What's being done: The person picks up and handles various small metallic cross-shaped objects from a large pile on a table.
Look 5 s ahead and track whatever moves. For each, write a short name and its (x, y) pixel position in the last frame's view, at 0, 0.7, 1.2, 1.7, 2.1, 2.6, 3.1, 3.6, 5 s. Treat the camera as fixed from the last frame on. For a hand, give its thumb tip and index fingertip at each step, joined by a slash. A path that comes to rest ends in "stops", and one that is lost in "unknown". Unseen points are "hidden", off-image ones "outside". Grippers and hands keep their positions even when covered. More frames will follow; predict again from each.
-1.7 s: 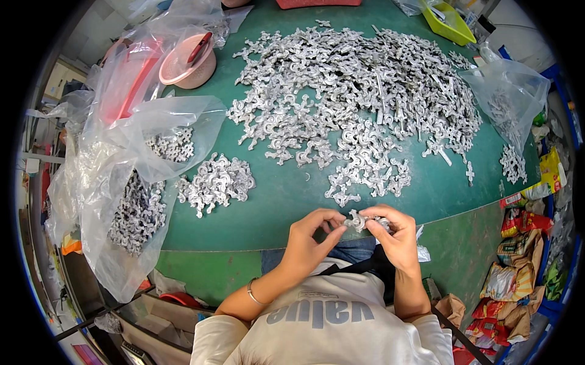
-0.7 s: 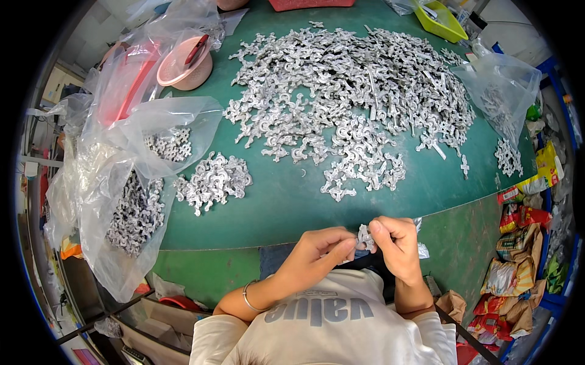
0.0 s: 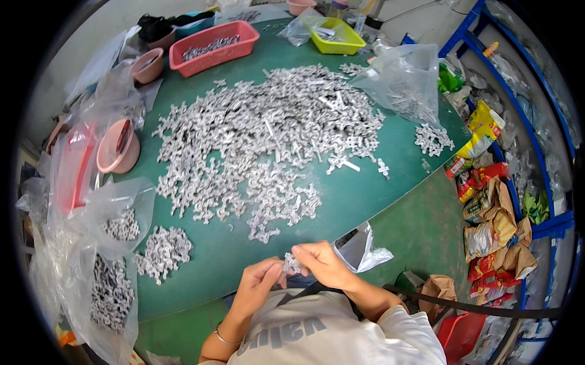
small silver metal cross: (292, 264) (452, 151) (424, 95) hidden hidden hidden hidden hidden hidden
small silver metal cross: hidden hidden hidden hidden hidden (329, 165) (313, 221) (302, 248) (304, 257)
left hand: (279, 266)/(290, 271) (264, 248)/(264, 241) (248, 254)/(240, 247) (247, 249)/(241, 245) (256, 251)/(247, 242) (274, 250)/(277, 241) (295, 251)/(289, 229) (279, 256)/(289, 256) (294, 277)/(290, 265)
right hand: (295, 249)/(299, 269) (457, 149)/(450, 161) (430, 95)/(427, 100) (418, 100)/(421, 100) (440, 98)/(437, 99) (340, 168)/(342, 159) (314, 230)/(321, 215) (313, 242)/(310, 238) (316, 250)/(307, 245)

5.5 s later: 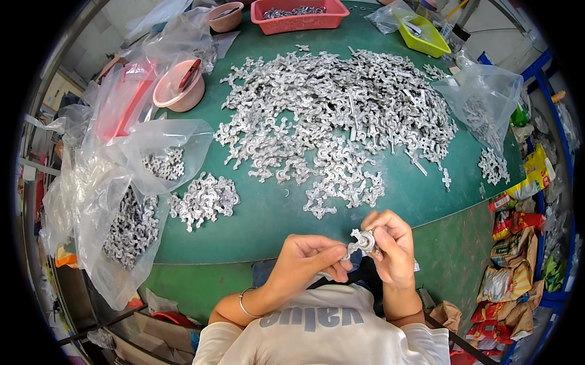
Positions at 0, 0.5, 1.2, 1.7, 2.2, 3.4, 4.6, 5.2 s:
small silver metal cross: (362, 243) (363, 246) (366, 255) (367, 255) (391, 254) (388, 257) stops
left hand: (337, 249)/(346, 252) (344, 262)/(350, 256) (352, 281)/(357, 269) (353, 282)/(356, 270) (372, 278)/(378, 269) (367, 275)/(377, 270) (369, 285)/(377, 274) (368, 281)/(375, 275)
right hand: (376, 231)/(370, 231) (378, 228)/(371, 233) (378, 234)/(369, 241) (380, 236)/(368, 242) (405, 235)/(391, 240) (406, 240)/(391, 243) (399, 242)/(386, 246) (398, 237)/(384, 244)

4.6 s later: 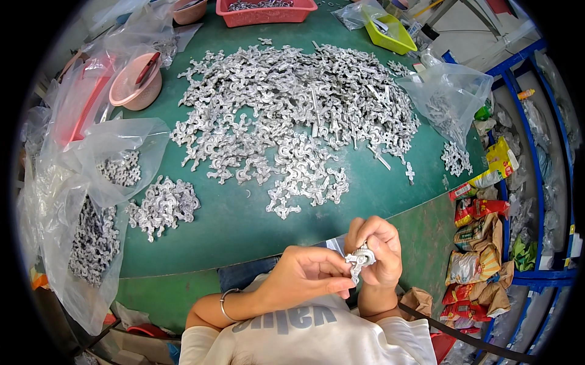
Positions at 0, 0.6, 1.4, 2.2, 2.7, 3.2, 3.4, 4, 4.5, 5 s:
small silver metal cross: (360, 259) (359, 257) (359, 256) (351, 252) (350, 255) (354, 256) (354, 257) (351, 255) (360, 243) (339, 188)
left hand: (347, 285)/(353, 272) (345, 281)/(351, 274) (342, 278)/(348, 271) (334, 262)/(347, 269) (335, 264)/(349, 270) (339, 270)/(351, 271) (340, 275)/(352, 271) (338, 266)/(350, 270) (340, 268)/(349, 255) (319, 248)/(322, 231)
right hand: (373, 240)/(359, 245) (372, 235)/(357, 242) (375, 239)/(357, 241) (362, 236)/(365, 239) (363, 241)/(353, 238) (368, 239)/(352, 240) (369, 240)/(351, 241) (368, 238)/(352, 239) (378, 216)/(363, 226) (352, 198)/(353, 187)

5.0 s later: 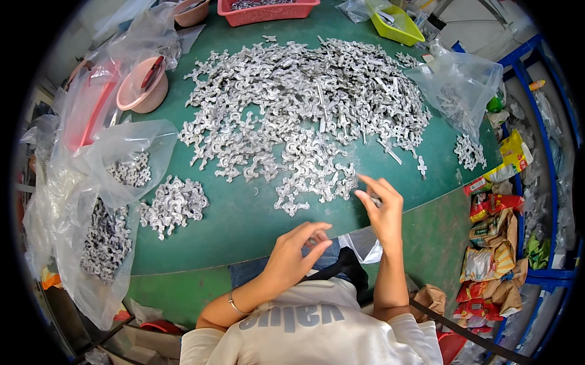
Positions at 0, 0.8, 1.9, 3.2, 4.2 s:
small silver metal cross: hidden hidden hidden (320, 199) (326, 218)
small silver metal cross: (376, 202) (376, 192) (371, 183) (346, 226) (362, 235)
left hand: (327, 245)/(330, 228) (320, 221)/(320, 198) (320, 221)/(324, 206) (313, 209)/(309, 201) (316, 236)/(317, 202)
right hand: (362, 193)/(363, 182) (357, 177)/(358, 177) (356, 170)/(357, 173) (333, 206)/(340, 188) (338, 230)/(339, 205)

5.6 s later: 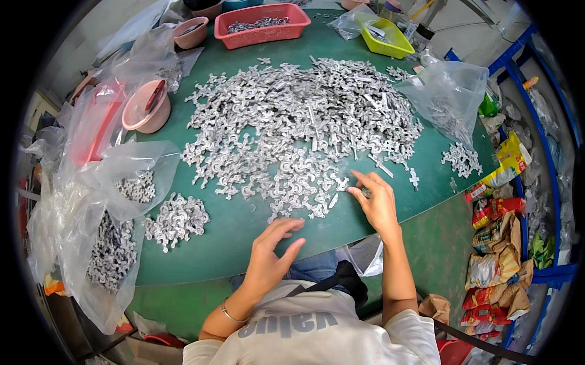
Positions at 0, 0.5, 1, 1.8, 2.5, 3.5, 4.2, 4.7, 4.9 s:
small silver metal cross: (342, 183) (328, 224) (332, 234) (338, 249) (446, 160) hidden hidden hidden hidden
small silver metal cross: hidden hidden hidden hidden hidden (327, 205) (318, 240) (217, 213) hidden
small silver metal cross: (366, 193) (365, 212) (363, 242) (371, 245) hidden (362, 221) (362, 249) (362, 226) (357, 217)
left hand: (300, 242)/(301, 223) (307, 242)/(309, 224) (307, 251)/(309, 236) (309, 268)/(316, 258) (312, 248)/(316, 230) (302, 237)/(300, 213) (306, 247)/(309, 224) (217, 224)/(209, 211) (187, 231)/(174, 219)
right hand: (355, 191)/(358, 178) (340, 228)/(340, 226) (339, 238)/(343, 220) (346, 239)/(349, 237) (451, 174)/(448, 171) (341, 211)/(336, 212) (338, 243)/(332, 247) (343, 222)/(341, 212) (341, 213)/(342, 200)

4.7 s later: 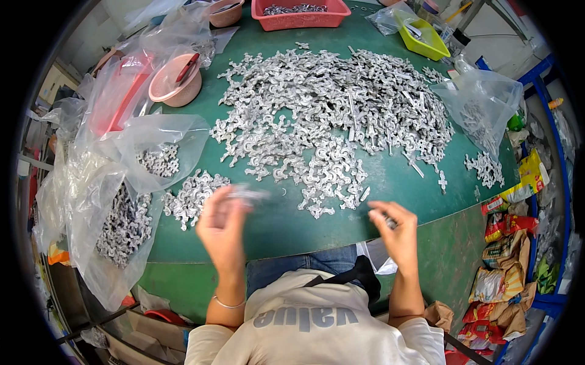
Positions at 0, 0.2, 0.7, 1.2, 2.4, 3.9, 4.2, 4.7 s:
small silver metal cross: (390, 222) (385, 212) (378, 219) (362, 230) (363, 232) (366, 248) stops
left hand: (244, 205)/(237, 191) (209, 210)/(197, 197) (277, 223)/(278, 210) (353, 255)/(354, 231) (339, 241)/(347, 243) (348, 270)/(350, 253) (351, 270)/(352, 254) (343, 259)/(350, 256)
right hand: (372, 216)/(371, 205) (370, 206)/(373, 193) (383, 203)/(373, 203) (379, 222)/(366, 203) (379, 232)/(369, 216) (382, 246)/(368, 234) (384, 247)/(370, 236) (386, 240)/(374, 240)

